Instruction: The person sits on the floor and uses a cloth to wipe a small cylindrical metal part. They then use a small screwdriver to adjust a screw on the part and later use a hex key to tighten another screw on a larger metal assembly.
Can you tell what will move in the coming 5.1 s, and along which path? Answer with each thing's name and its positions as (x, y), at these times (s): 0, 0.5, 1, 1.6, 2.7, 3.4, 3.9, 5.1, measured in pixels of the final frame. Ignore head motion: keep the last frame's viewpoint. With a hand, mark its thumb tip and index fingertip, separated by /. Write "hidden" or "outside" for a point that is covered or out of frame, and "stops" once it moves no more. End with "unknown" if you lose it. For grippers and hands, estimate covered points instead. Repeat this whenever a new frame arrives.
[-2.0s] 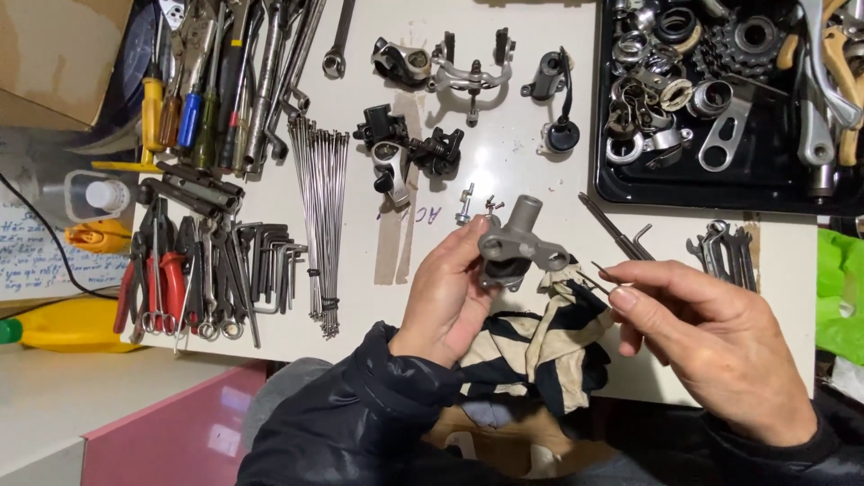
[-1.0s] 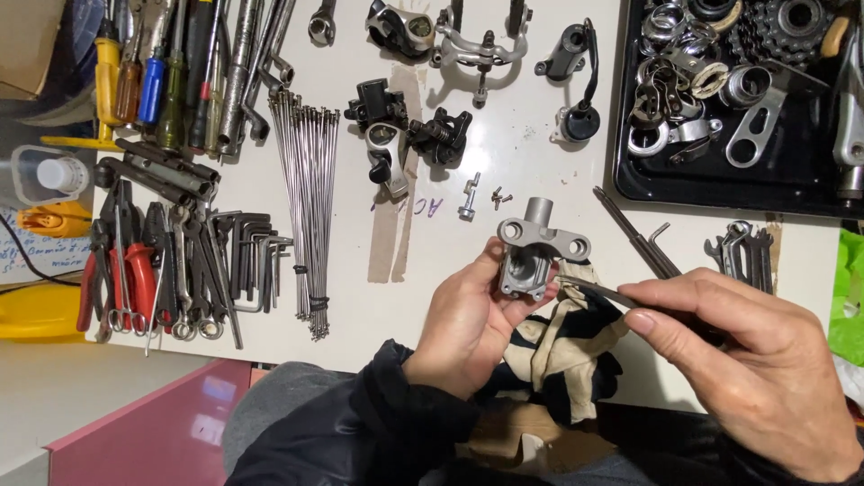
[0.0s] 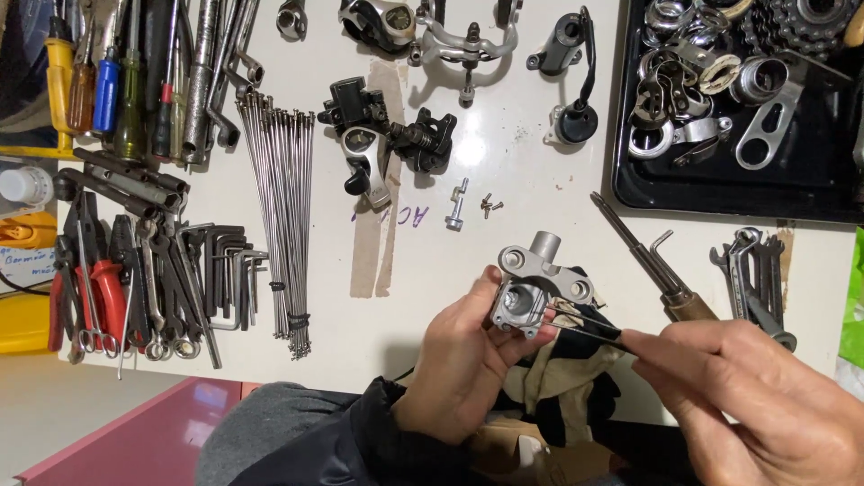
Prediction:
grey metal ignition lock housing: (532, 286) (532, 293) (538, 301) (552, 313) (559, 314) (566, 317) (564, 317) (544, 304)
dark metal tweezers: (610, 337) (602, 340) (590, 340) (585, 351) (573, 341) (565, 337) (564, 335) (565, 329)
left hand: (488, 274)/(518, 279) (494, 275)/(525, 284) (495, 274)/(530, 288) (512, 281)/(546, 303) (517, 284)/(551, 311) (526, 287)/(559, 321) (525, 287)/(558, 320) (510, 280)/(545, 285)
right hand: (632, 362)/(620, 342) (649, 374)/(616, 335) (645, 363)/(597, 350) (631, 376)/(585, 359) (625, 378)/(578, 349) (611, 369)/(580, 342) (604, 371)/(582, 342) (603, 358)/(593, 337)

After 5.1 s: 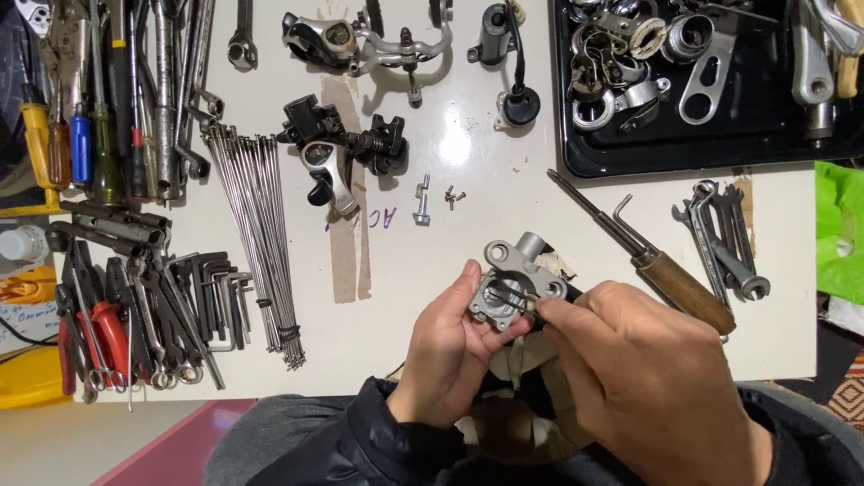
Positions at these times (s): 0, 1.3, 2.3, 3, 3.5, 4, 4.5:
grey metal ignition lock housing: (510, 283) (525, 293) stops
left hand: (473, 265)/(511, 265) (485, 267)/(520, 295) (485, 270)/(503, 295) (488, 268)/(518, 305) (484, 273)/(499, 291) (484, 268)/(508, 296) (473, 271)/(491, 276)
right hand: (559, 324)/(547, 306) (559, 325)/(544, 314) (569, 329)/(550, 326) (564, 336)/(544, 328) (558, 336)/(544, 334) (571, 333)/(545, 325) (568, 325)/(559, 335)

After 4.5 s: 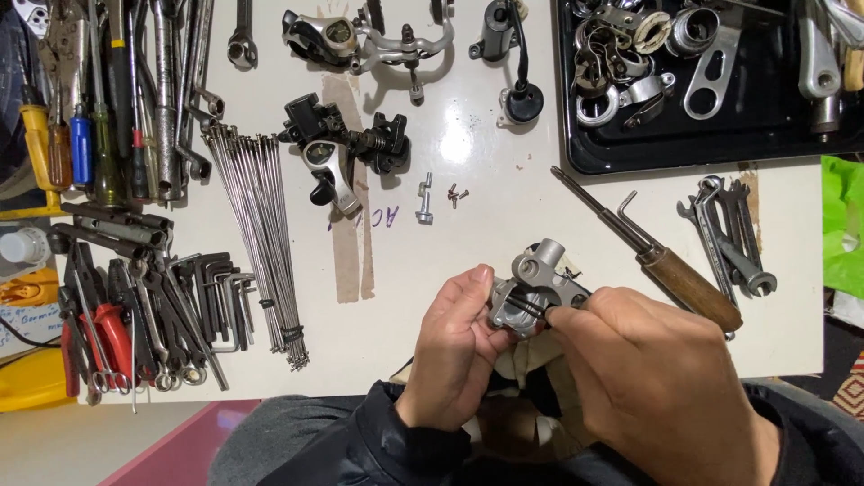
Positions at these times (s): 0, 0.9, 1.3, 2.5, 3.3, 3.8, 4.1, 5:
grey metal ignition lock housing: (531, 289) (532, 289) (507, 275) (517, 283) (521, 286) (522, 289) (521, 289) (530, 294)
dark metal tweezers: (535, 309) (536, 310) (594, 319) (567, 311) (571, 316) (578, 323) (578, 323) (531, 321)
left hand: (478, 269)/(496, 274) (489, 271)/(520, 281) (470, 270)/(512, 268) (478, 272)/(508, 283) (486, 274)/(510, 284) (485, 278)/(518, 283) (488, 277)/(515, 287) (489, 282)/(514, 276)
right hand: (575, 323)/(566, 333) (557, 325)/(557, 334) (589, 337)/(583, 308) (562, 311)/(570, 302) (564, 311)/(573, 310) (566, 321)/(572, 311) (569, 319)/(574, 308) (548, 337)/(544, 324)

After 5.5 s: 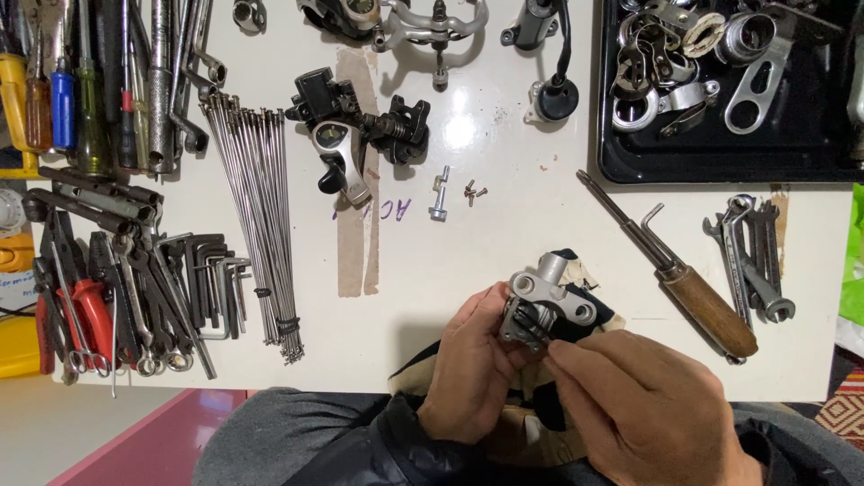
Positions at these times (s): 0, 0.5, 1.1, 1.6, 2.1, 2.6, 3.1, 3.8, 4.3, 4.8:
dark metal tweezers: (539, 336) (544, 337) (545, 332) (571, 339) (560, 338) (559, 337) (547, 334) (542, 333) (541, 331) (576, 349)
left hand: (502, 288)/(520, 290) (504, 288)/(518, 281) (503, 289)/(525, 278) (505, 288)/(531, 282) (503, 292)/(526, 281) (504, 288)/(533, 282) (506, 287)/(529, 289) (505, 290)/(529, 278) (503, 289)/(524, 277) (497, 289)/(516, 272)
right hand: (559, 370)/(555, 352) (568, 365)/(560, 351) (566, 356)/(553, 338) (583, 360)/(568, 346) (574, 360)/(555, 344) (577, 358)/(563, 347) (570, 359)/(560, 344) (565, 359)/(557, 346) (564, 355)/(554, 346) (581, 366)/(585, 362)

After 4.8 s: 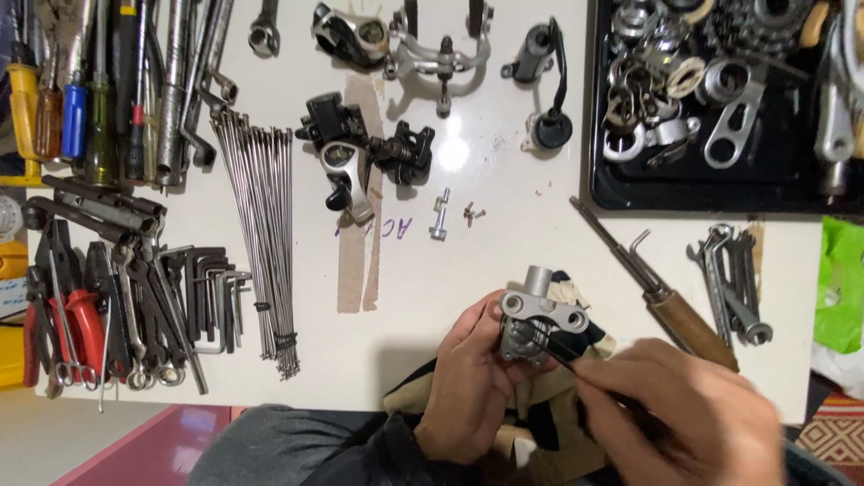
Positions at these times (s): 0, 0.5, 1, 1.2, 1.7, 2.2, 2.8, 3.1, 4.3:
grey metal ignition lock housing: (532, 317) (524, 316) (467, 288) (398, 257) (404, 245) (447, 268) (464, 273) (476, 271) (485, 273)
dark metal tweezers: (572, 363) (602, 272) (585, 274) (568, 273) hidden hidden hidden hidden hidden
small silver bolt-like lock shaft: (440, 215) (440, 215) (440, 215) hidden hidden hidden (556, 311) (541, 303) (503, 312)
left hand: (495, 306)/(512, 290) (493, 315)/(515, 307) (432, 300)/(457, 300) (373, 280)/(408, 244) (368, 244)/(407, 260) (405, 272)/(432, 266) (422, 279)/(442, 267) (429, 279)/(447, 261) (426, 269)/(449, 262)
right hand: (577, 380)/(581, 376) (619, 296)/(610, 283) (597, 304)/(617, 288) (580, 273)/(583, 264) (446, 238)/(445, 227) (477, 241)/(460, 210) (567, 336)/(538, 315) (553, 325)/(535, 311) (519, 345)/(527, 333)

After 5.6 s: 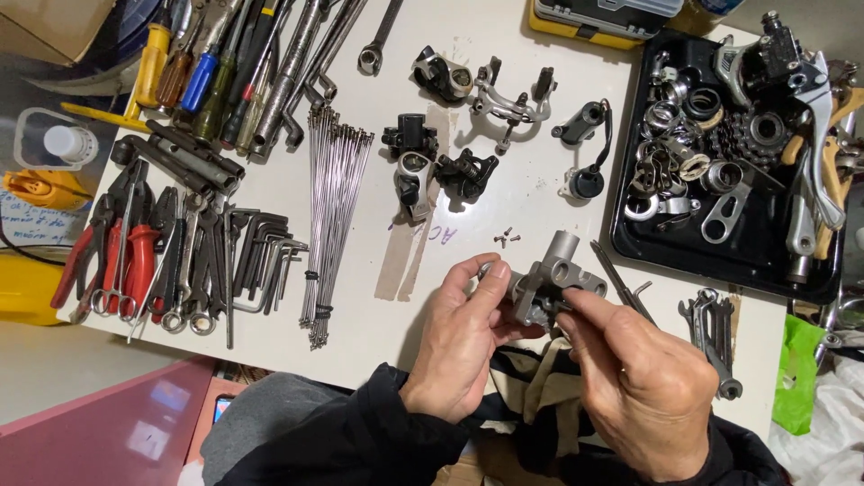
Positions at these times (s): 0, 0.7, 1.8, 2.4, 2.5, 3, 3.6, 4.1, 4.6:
grey metal ignition lock housing: (544, 283) (551, 286) (554, 290) (564, 284) (571, 283) (578, 283) (599, 305) (606, 303) (614, 312)
left hand: (500, 265)/(504, 261) (507, 268)/(510, 258) (510, 271)/(509, 262) (516, 272)/(510, 254) (521, 272)/(516, 255) (575, 308)/(553, 279) (615, 357)/(596, 305) (614, 356)/(599, 302) (620, 367)/(609, 310)
right hand: (565, 318)/(573, 292) (570, 312)/(561, 303) (561, 317)/(562, 312) (578, 314)/(587, 316) (590, 312)/(592, 299) (588, 312)/(577, 297) (601, 318)/(606, 320) (595, 328)/(588, 303) (596, 328)/(590, 301)

